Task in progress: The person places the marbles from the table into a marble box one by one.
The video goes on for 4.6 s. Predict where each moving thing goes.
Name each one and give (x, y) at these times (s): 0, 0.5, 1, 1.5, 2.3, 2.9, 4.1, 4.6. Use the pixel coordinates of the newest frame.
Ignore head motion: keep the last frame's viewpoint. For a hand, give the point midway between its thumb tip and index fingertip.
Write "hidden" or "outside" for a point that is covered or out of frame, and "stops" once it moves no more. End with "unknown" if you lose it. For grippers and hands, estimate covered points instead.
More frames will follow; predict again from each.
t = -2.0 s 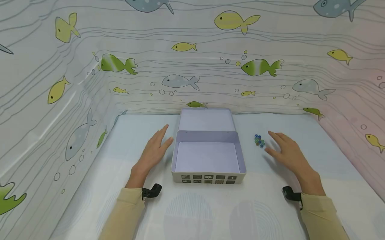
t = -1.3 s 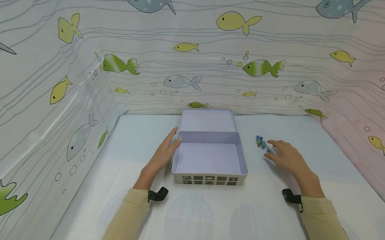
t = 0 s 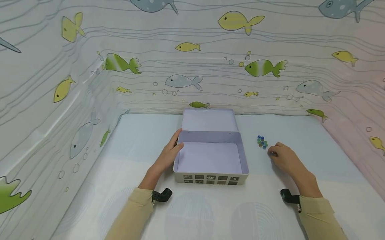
light blue glass marble: (273, 153) (272, 152) (268, 145) (262, 143) (240, 145) (225, 152) (221, 160) (221, 161)
right hand: (267, 155) (267, 154) (264, 147) (256, 145) (234, 148) (220, 154) (217, 163) (219, 163)

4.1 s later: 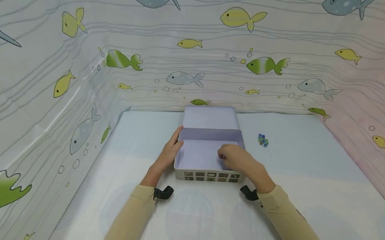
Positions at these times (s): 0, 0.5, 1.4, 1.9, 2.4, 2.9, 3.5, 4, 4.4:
light blue glass marble: (223, 157) (223, 158) (229, 164) stops
blue glass marble: (265, 145) (265, 145) hidden hidden hidden hidden (265, 144) (272, 147) (273, 148)
right hand: (218, 161) (220, 161) (228, 143) (240, 135) (255, 134) (261, 139) (262, 145) (267, 152) (270, 154)

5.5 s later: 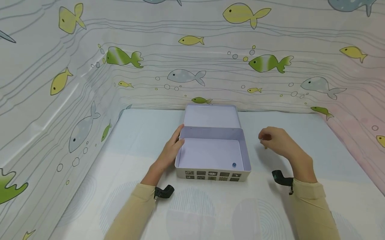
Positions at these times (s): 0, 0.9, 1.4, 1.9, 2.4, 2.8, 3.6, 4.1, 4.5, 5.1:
blue glass marble: (263, 139) (239, 143) (230, 149) (225, 156) (226, 158) (226, 158) (226, 164) stops
right hand: (258, 142) (234, 146) (225, 154) (219, 160) (222, 161) (222, 161) (226, 151) (233, 142) (245, 138) (254, 138)

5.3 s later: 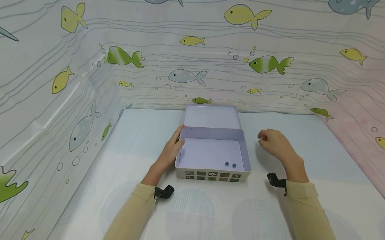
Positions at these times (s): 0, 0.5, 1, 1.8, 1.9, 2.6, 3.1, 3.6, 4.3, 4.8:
brown glass marble: hidden (265, 147) (264, 147) (258, 143) (257, 143) (246, 137) (235, 142) (225, 149) (223, 156) (223, 157)
right hand: (257, 140) (261, 145) (260, 149) (255, 145) (254, 144) (241, 138) (230, 144) (220, 152) (218, 160) (219, 160)

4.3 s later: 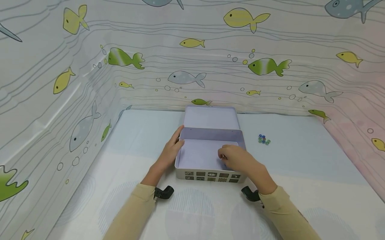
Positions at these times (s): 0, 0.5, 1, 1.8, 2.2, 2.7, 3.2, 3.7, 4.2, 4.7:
brown glass marble: (223, 157) (223, 158) (225, 166) stops
pale green glass marble: (267, 143) (267, 143) (267, 143) hidden hidden hidden (267, 141) (270, 141) (277, 139) (281, 141)
right hand: (218, 161) (218, 161) (219, 157) (236, 142) (245, 137) (258, 137) (263, 141) (266, 141) (272, 140) (276, 144)

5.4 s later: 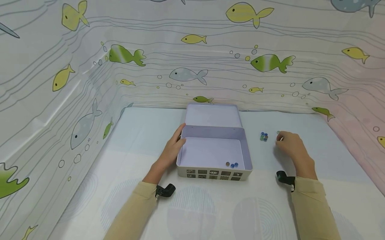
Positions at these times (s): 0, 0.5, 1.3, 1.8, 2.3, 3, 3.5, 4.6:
pale green glass marble: (281, 139) (274, 134) (250, 136) (234, 143) (226, 150) (224, 154) (227, 158) (227, 158)
right hand: (276, 143) (269, 136) (247, 137) (230, 146) (221, 152) (219, 155) (221, 150) (252, 127)

